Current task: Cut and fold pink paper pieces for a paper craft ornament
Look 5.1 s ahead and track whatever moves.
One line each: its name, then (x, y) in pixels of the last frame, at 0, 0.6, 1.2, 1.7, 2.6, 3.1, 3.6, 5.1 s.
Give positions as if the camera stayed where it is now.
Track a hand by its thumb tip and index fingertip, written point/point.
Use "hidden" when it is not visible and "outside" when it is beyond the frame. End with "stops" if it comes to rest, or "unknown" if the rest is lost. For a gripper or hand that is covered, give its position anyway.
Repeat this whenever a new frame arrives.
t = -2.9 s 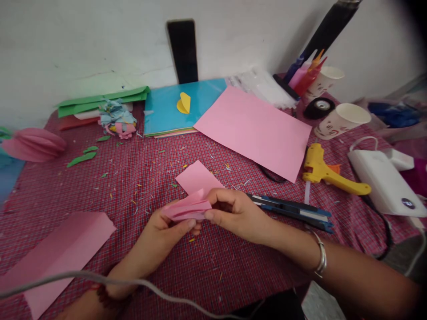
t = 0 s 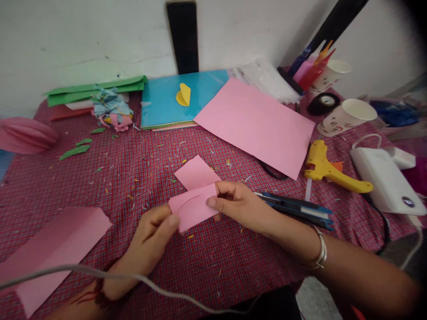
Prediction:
small folded pink paper: (194, 205) (195, 201) (195, 202) (194, 202) (193, 203) (193, 202) (194, 202) (201, 186)
pink paper semicircle: (197, 212) (198, 211) (198, 212) (202, 223) (202, 218) (202, 217) (203, 214) (128, 167)
left hand: (181, 214)/(185, 228) (197, 220)/(202, 208) (197, 221)/(202, 210) (196, 222)/(203, 212) (197, 221)/(202, 208) stops
right hand: (204, 204)/(211, 208) (208, 201)/(209, 208) (207, 203)/(207, 207) (209, 218)/(209, 212) (213, 196)/(211, 215) (219, 193)/(209, 213) (218, 188)/(207, 211) (209, 195)/(207, 194)

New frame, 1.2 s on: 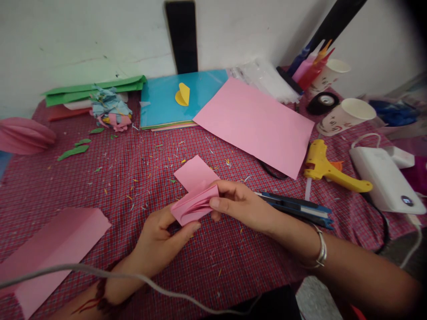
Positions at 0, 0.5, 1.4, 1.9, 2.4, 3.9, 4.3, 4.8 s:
small folded pink paper: (195, 202) (193, 202) (192, 203) (192, 203) (194, 202) (200, 186) (196, 194) (194, 214)
pink paper semicircle: (197, 212) (202, 223) (202, 218) (202, 217) (203, 214) (128, 168) stops
right hand: (207, 203)/(207, 207) (209, 218)/(208, 212) (213, 196)/(211, 215) (218, 193)/(209, 214) (217, 188)/(207, 212) (208, 195)/(206, 194) (211, 201)/(207, 206) (212, 208)/(206, 215)

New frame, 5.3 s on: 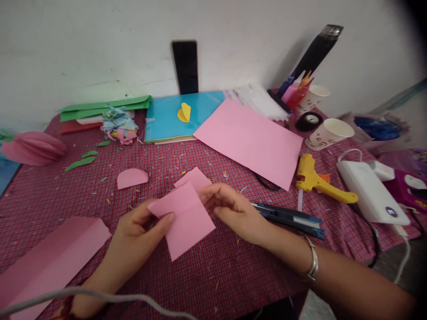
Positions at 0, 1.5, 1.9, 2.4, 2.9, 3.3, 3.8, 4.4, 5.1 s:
small folded pink paper: (183, 219) (182, 214) (176, 209) (174, 213) (192, 255) (197, 257) (198, 252) (200, 253) (188, 253)
blue and black utility knife: (287, 218) (287, 218) (287, 218) (287, 218) (272, 212) (290, 285) (280, 281) (275, 279) (254, 255)
left hand: (176, 214)/(176, 210) (172, 211)/(173, 209) (171, 207)/(170, 199) (164, 214)/(158, 191) (172, 262)/(163, 229) (203, 297)/(204, 246) (203, 281)/(200, 235) (203, 284)/(201, 236) (196, 309)/(208, 269)
right hand: (212, 216)/(201, 199) (207, 219)/(198, 206) (207, 216)/(198, 211) (241, 212)/(223, 194) (288, 224)/(276, 208) outside/(275, 268) (300, 301)/(268, 271) (295, 297)/(263, 272) (267, 264)/(252, 245)

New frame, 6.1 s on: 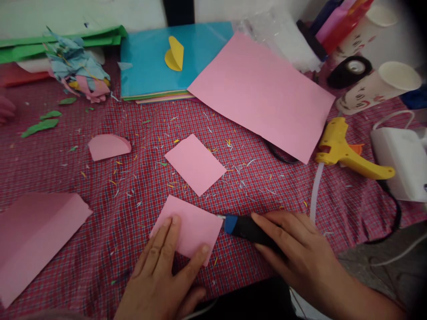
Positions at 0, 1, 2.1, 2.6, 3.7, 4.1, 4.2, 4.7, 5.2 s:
small folded pink paper: (187, 229) (189, 229) (190, 229) (189, 247) stops
folded pink paper rectangle: (195, 164) (195, 164) (195, 164) (195, 164) (217, 197) (196, 200) (194, 196) stops
blue and black utility knife: (248, 228) (237, 219) (260, 195) (289, 201) (322, 207) stops
left hand: (204, 286)/(205, 247) (206, 283)/(206, 248) (202, 280)/(205, 248) (157, 209)/(181, 192) (213, 201)/(201, 221) (146, 230)/(184, 225) (164, 227)/(181, 219) (175, 212)/(171, 210) (172, 216)/(170, 175)
right hand: (260, 240)/(251, 218) (247, 227)/(238, 207) (268, 209)/(262, 184) (295, 215)/(293, 193) (282, 217)/(265, 182) (224, 173)/(235, 183) (223, 172)/(233, 182) (227, 171)/(236, 184) (225, 169)/(232, 183)

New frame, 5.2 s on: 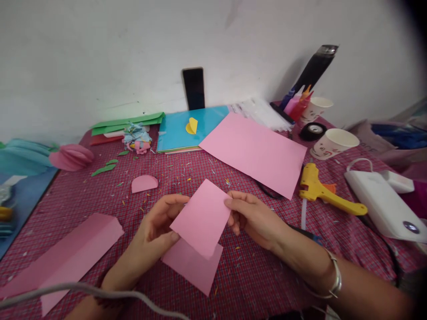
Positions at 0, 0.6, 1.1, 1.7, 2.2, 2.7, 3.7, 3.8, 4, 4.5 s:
folded pink paper rectangle: (202, 218) (194, 212) (201, 222) (214, 211) (204, 215) (213, 226) (205, 201) (205, 201) (201, 199) (204, 206)
blue and black utility knife: (304, 234) (304, 234) (304, 234) (304, 234) (304, 234) (304, 234) (288, 247) (287, 247) (289, 245) (273, 231)
left hand: (186, 229)/(186, 202) (173, 204)/(166, 227) (180, 208)/(178, 228) (176, 197)/(194, 201) (176, 199)/(173, 218) (201, 204)/(195, 209) (200, 185)/(194, 186) (200, 185)/(194, 186) (195, 183)/(192, 186) unknown
right hand: (222, 200)/(228, 211) (226, 196)/(216, 206) (217, 212)/(219, 211) (226, 198)/(227, 193) (225, 206)/(225, 207) (243, 231)/(231, 227) (303, 257)/(297, 263) (302, 256)/(295, 261) (304, 263)/(277, 232) (277, 242)/(265, 216)

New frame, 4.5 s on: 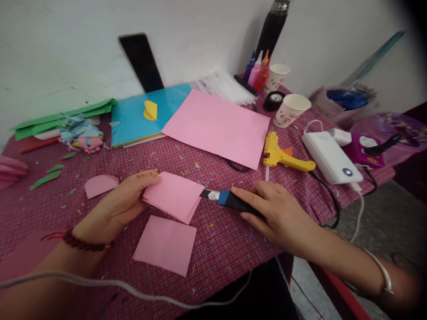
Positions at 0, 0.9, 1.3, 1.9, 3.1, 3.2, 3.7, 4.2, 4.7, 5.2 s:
folded pink paper rectangle: (172, 195) (180, 206) (178, 204) (182, 205) (183, 204) (183, 204) (183, 204) (184, 203) (180, 202) (170, 203)
blue and black utility knife: (239, 203) (227, 206) (227, 205) (221, 202) (211, 192) (206, 188) (199, 185) (198, 174) (208, 173) (208, 173)
right hand: (244, 212)/(232, 191) (237, 215)/(225, 197) (236, 215)/(225, 197) (233, 209)/(222, 193) (221, 197)/(209, 184) (218, 195)/(206, 183) (211, 190)/(199, 179) (208, 182)/(198, 169) (201, 199)/(188, 194) (190, 197)/(181, 206)

